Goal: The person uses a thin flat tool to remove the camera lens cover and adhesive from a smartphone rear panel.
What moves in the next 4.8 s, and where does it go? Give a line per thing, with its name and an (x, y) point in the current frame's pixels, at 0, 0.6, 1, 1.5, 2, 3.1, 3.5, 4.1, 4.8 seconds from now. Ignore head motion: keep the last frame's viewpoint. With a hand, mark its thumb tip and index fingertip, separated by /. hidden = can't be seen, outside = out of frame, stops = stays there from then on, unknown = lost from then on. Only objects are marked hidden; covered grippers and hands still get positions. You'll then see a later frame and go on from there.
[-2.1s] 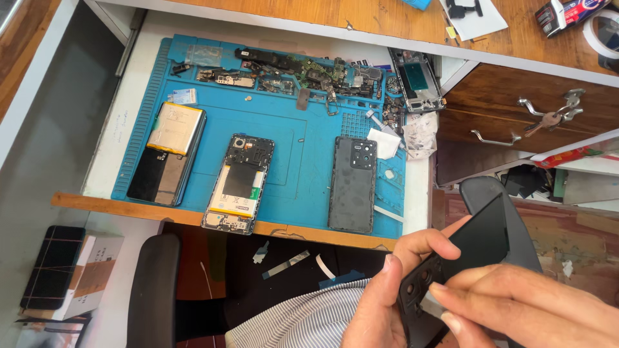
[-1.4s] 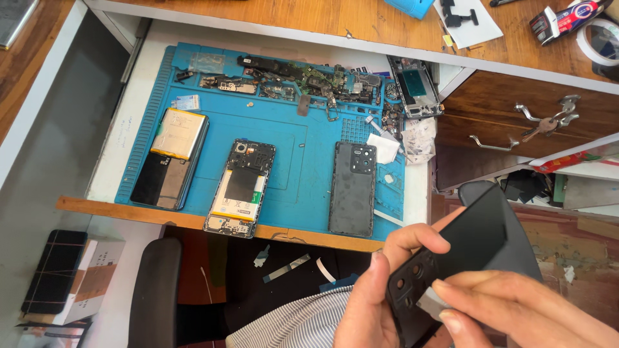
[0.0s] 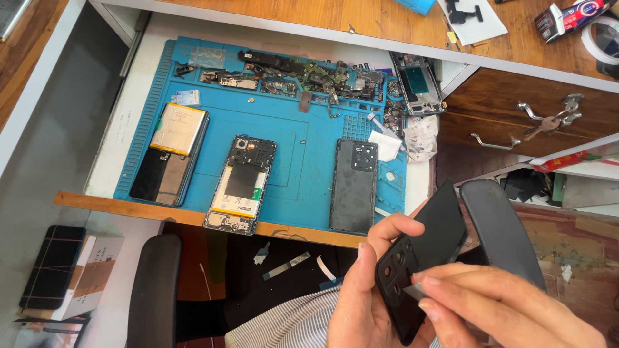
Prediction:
black smartphone rear panel: (424, 256) (425, 259) (425, 259) (425, 259) (425, 261) (426, 259) (427, 257) (429, 256) (487, 284)
left hand: (357, 240)/(412, 229) (363, 239)/(417, 229) (366, 241)/(418, 231) (369, 245)/(422, 235) (374, 247)/(426, 237) (379, 244)/(429, 242) (385, 260)/(436, 244) (384, 258)/(434, 244) (358, 256)/(433, 274)
right hand: (434, 305)/(430, 282) (428, 307)/(428, 283) (424, 310)/(418, 284) (430, 316)/(427, 291) (427, 309)/(422, 286) (430, 313)/(424, 289) (435, 306)/(430, 286) (434, 301)/(431, 282) (502, 303)/(491, 279)

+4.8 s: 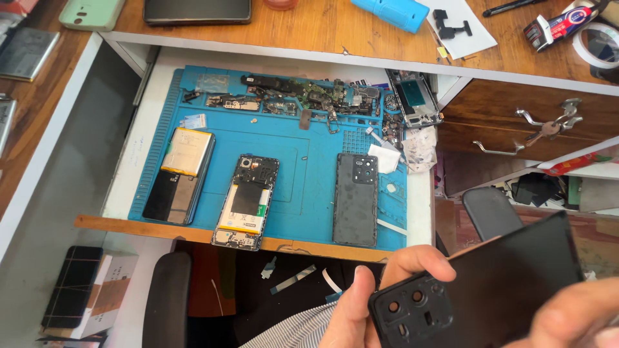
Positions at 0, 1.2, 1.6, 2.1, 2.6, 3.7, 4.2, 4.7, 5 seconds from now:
black smartphone rear panel: (479, 290) (453, 278) (448, 310) (380, 312) (324, 303) (345, 308) (348, 311) (347, 316) (346, 323)
thin flat metal blade: hidden hidden hidden hidden hidden hidden hidden (405, 257) (409, 277)
tiny oval lens cover: (304, 159) (304, 159) (304, 159) (304, 159) hidden (314, 265) hidden hidden hidden
left hand: (355, 265)/(427, 281) (378, 267)/(449, 269) (355, 250)/(438, 270) (349, 308)/(335, 278) (303, 277)/(290, 253) (319, 277)/(311, 246) (321, 272)/(315, 248) (324, 271)/(322, 261) (324, 271)/(318, 249)
right hand: (506, 309)/(494, 285) (457, 319)/(453, 301) (472, 278)/(476, 242) (417, 246)/(411, 254) (308, 165)/(307, 162) (335, 271)/(325, 253) (345, 279)/(325, 254) (378, 278)/(362, 229) (379, 291)/(370, 260)

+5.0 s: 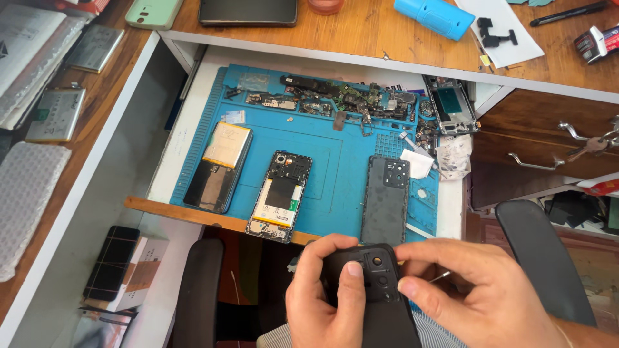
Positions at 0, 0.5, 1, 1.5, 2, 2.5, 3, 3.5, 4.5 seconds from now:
black smartphone rear panel: (375, 314) (385, 317) (400, 318) (406, 319) (413, 325) (417, 331) (417, 334) (423, 333) (412, 327)
thin flat metal blade: (440, 276) (446, 276) (453, 275) (459, 275) (460, 279) (466, 287) (467, 294) (478, 293) hidden
left hand: (355, 263)/(350, 242) (355, 265)/(351, 247) (372, 272)/(377, 251) (367, 280)/(387, 258) (379, 290)/(389, 277) (384, 300)/(385, 287) (384, 301)/(389, 298) (387, 300)/(399, 291) (386, 303)/(384, 287)
right hand: (409, 287)/(401, 257) (404, 294)/(398, 251) (427, 287)/(408, 245) (428, 287)/(419, 269) (427, 293)/(419, 278) (433, 300)/(423, 291) (434, 307)/(428, 293) (440, 303)/(433, 287) (419, 305)/(416, 277)

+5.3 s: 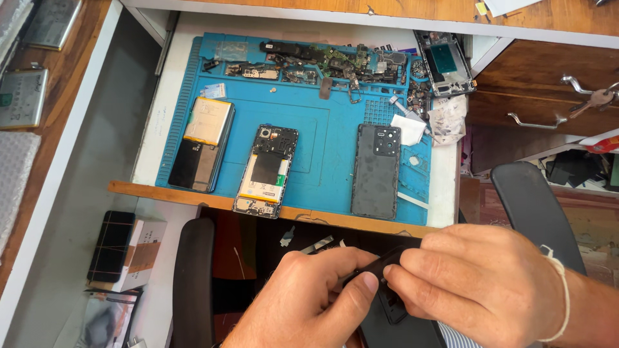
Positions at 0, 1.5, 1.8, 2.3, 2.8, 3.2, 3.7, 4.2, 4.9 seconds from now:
black smartphone rear panel: (399, 314) (403, 325) (401, 324) (405, 325) (411, 324) (408, 327) (410, 326) (408, 325) (411, 318)
tiny oval lens cover: hidden hidden hidden (423, 294) (416, 282) (397, 293) hidden hidden hidden
left hand: (367, 281)/(372, 273) (375, 282)/(391, 277) (377, 283)/(391, 279) (377, 283)/(391, 280) (379, 286)/(391, 287) (382, 291)/(372, 311) (387, 297)/(373, 316) (385, 295)/(375, 316) (385, 289)/(383, 297)
right hand: (405, 300)/(395, 265) (430, 315)/(411, 285) (443, 324)/(416, 296) (439, 300)/(433, 291) (434, 295)/(427, 282) (412, 301)/(427, 281) (446, 321)/(421, 286) (433, 314)/(424, 295) (441, 317)/(426, 285)

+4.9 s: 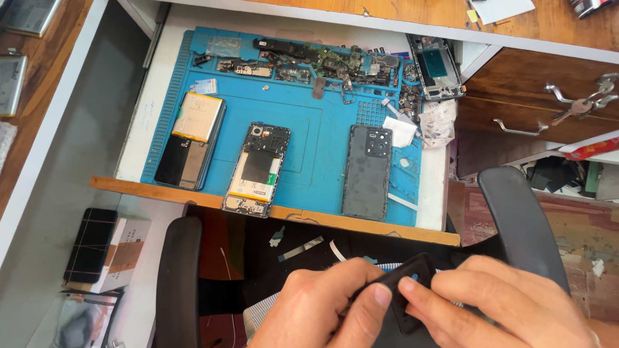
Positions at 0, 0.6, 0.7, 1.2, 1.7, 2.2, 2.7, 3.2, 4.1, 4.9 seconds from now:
black smartphone rear panel: (404, 319) (388, 308) (383, 308) (377, 307) (370, 311) (376, 318) (388, 298) (390, 305) (341, 293) (357, 307)
thin flat metal blade: hidden hidden hidden (433, 292) (436, 307) (444, 317) hidden hidden hidden (372, 232)
left hand: (380, 291)/(376, 298) (371, 287)/(369, 273) (368, 278)/(368, 263) (355, 267)/(353, 251) (353, 269)/(353, 251) (357, 280)/(361, 265) (359, 265)/(360, 247) (368, 285)/(371, 244) (323, 243)/(331, 238) (347, 253)/(350, 247)
right hand: (432, 318)/(420, 286) (423, 328)/(390, 281) (415, 320)/(379, 272) (392, 287)/(387, 265) (388, 308)/(380, 269) (396, 314)/(392, 278) (397, 269)/(400, 228) (382, 271)/(384, 258) (333, 156)/(338, 153) (388, 235)/(371, 216)

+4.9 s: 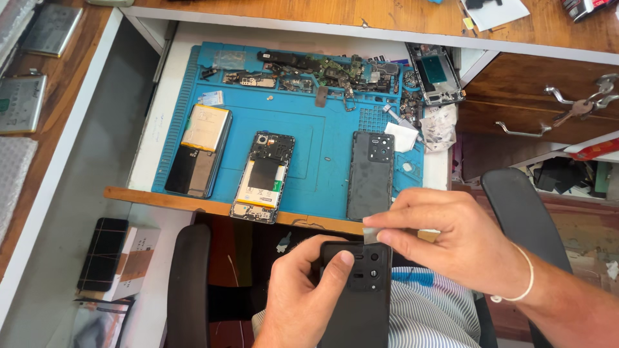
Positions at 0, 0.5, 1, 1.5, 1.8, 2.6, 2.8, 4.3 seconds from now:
black smartphone rear panel: (360, 309) (368, 315) (373, 323) (378, 326) (377, 327) (384, 329) (388, 330) (397, 337)
thin flat metal blade: (371, 235) (380, 250) (389, 261) (390, 266) (390, 268) (392, 270) (405, 279) (421, 297)
left hand: (348, 256)/(352, 251) (353, 262)/(352, 265) (360, 272)/(358, 275) (361, 277)/(359, 279) (362, 279)/(362, 278) (367, 283)/(367, 284) (369, 282)/(367, 282) (385, 301)/(379, 302)
right hand: (387, 238)/(370, 220) (395, 252)/(375, 241) (404, 259)/(380, 252) (404, 261)/(382, 259) (404, 265)/(380, 261) (413, 271)/(386, 257) (429, 290)/(401, 262) (438, 293)/(414, 288)

